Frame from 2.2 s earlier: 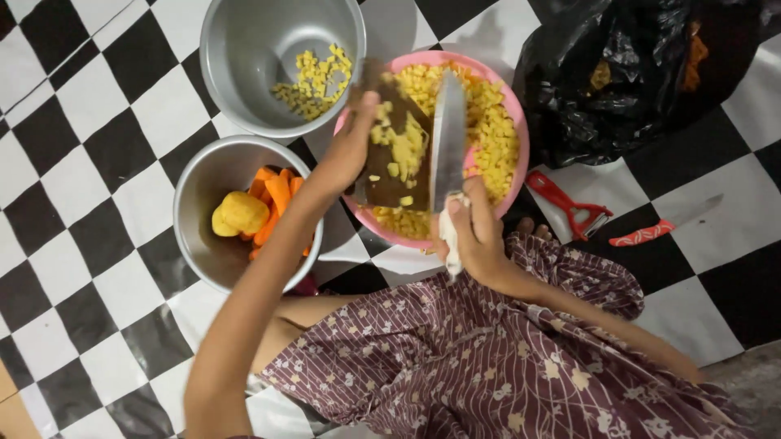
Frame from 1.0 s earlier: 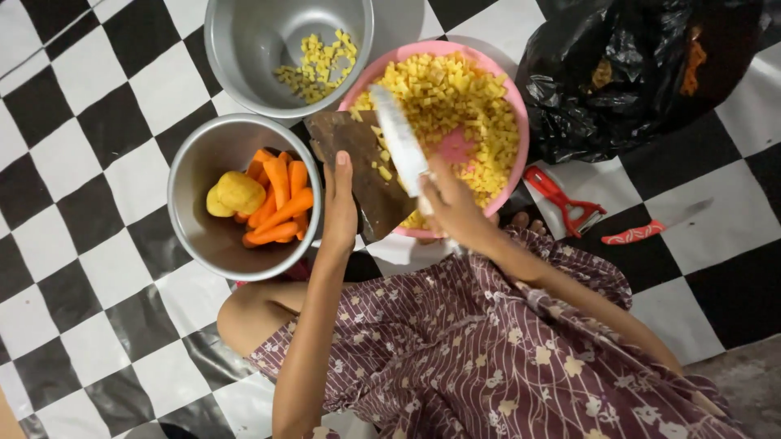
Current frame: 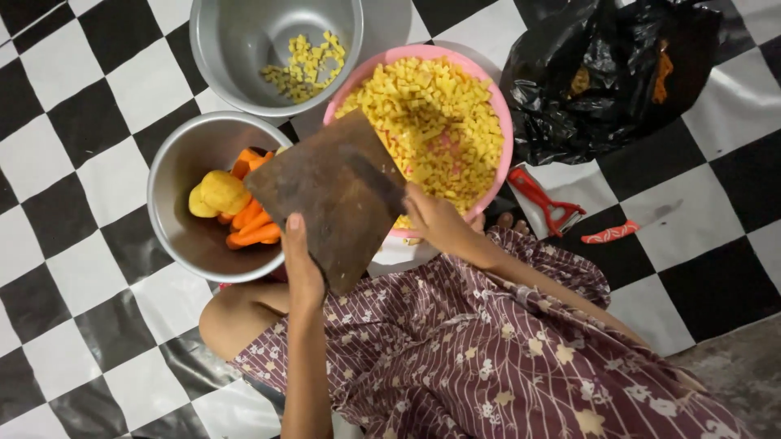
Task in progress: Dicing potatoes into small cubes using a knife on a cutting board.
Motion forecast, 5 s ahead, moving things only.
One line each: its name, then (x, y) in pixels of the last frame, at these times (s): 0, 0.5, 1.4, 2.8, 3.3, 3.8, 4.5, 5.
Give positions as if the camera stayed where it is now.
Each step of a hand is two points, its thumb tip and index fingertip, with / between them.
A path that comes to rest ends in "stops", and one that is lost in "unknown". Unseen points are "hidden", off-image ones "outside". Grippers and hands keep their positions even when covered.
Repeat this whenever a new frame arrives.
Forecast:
large knife with white handle: (393, 193) (552, 90) (539, 129) (520, 142) (510, 144) (503, 149) stops
dark wooden cutting board: (330, 198) (433, 221) (509, 163) stops
left hand: (295, 202)/(296, 198) (386, 246)/(395, 234) (407, 167)/(409, 149) unknown
right hand: (409, 203)/(406, 194) (556, 106)/(552, 110) (537, 152)/(542, 160) (518, 169)/(523, 176) (509, 172)/(514, 179) (504, 175)/(508, 183) stops

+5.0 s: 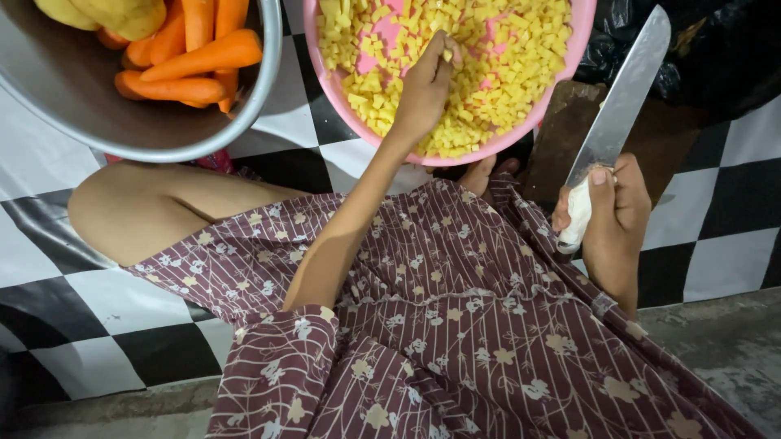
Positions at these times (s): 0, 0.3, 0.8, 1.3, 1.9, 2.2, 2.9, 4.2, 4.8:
large knife with white handle: (611, 128) (617, 128) (614, 131) (610, 141) (613, 139) (605, 138) (607, 135) (641, 148) (610, 156)
left hand: (449, 58)/(461, 57) (406, 25)/outside (414, 5)/outside (438, 11)/outside (519, 28)/(531, 9) (475, 56)/(499, 23) unknown
right hand: (598, 169)/(594, 178) (602, 170)/(595, 179) (602, 171)/(595, 182) (604, 176)/(581, 186) (603, 175)/(592, 187) (598, 174)/(588, 182) (596, 172)/(592, 181) (633, 170)/(627, 179) (614, 175)/(627, 170)

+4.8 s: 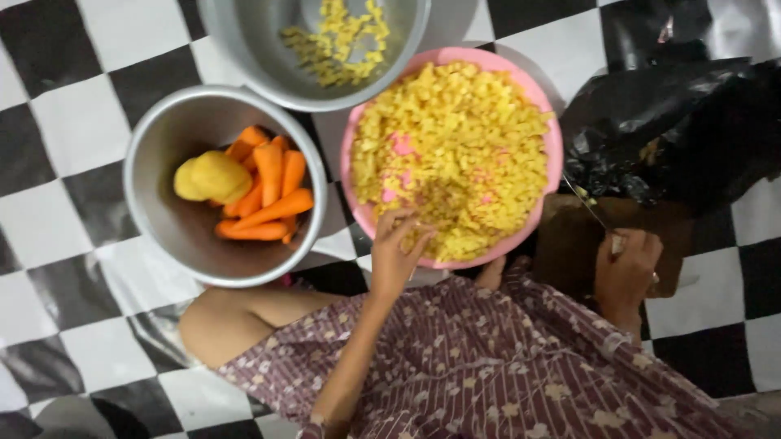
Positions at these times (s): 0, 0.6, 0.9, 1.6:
large knife with white handle: (604, 224) (606, 244) (605, 260) (611, 247)
left hand: (433, 233)/(423, 218) (403, 233)/(385, 221) (400, 240)/(389, 228) (396, 261)/(387, 232)
right hand: (610, 241)/(620, 236) (573, 240)/(608, 242) (568, 244)/(571, 242) (526, 263)/(533, 252)

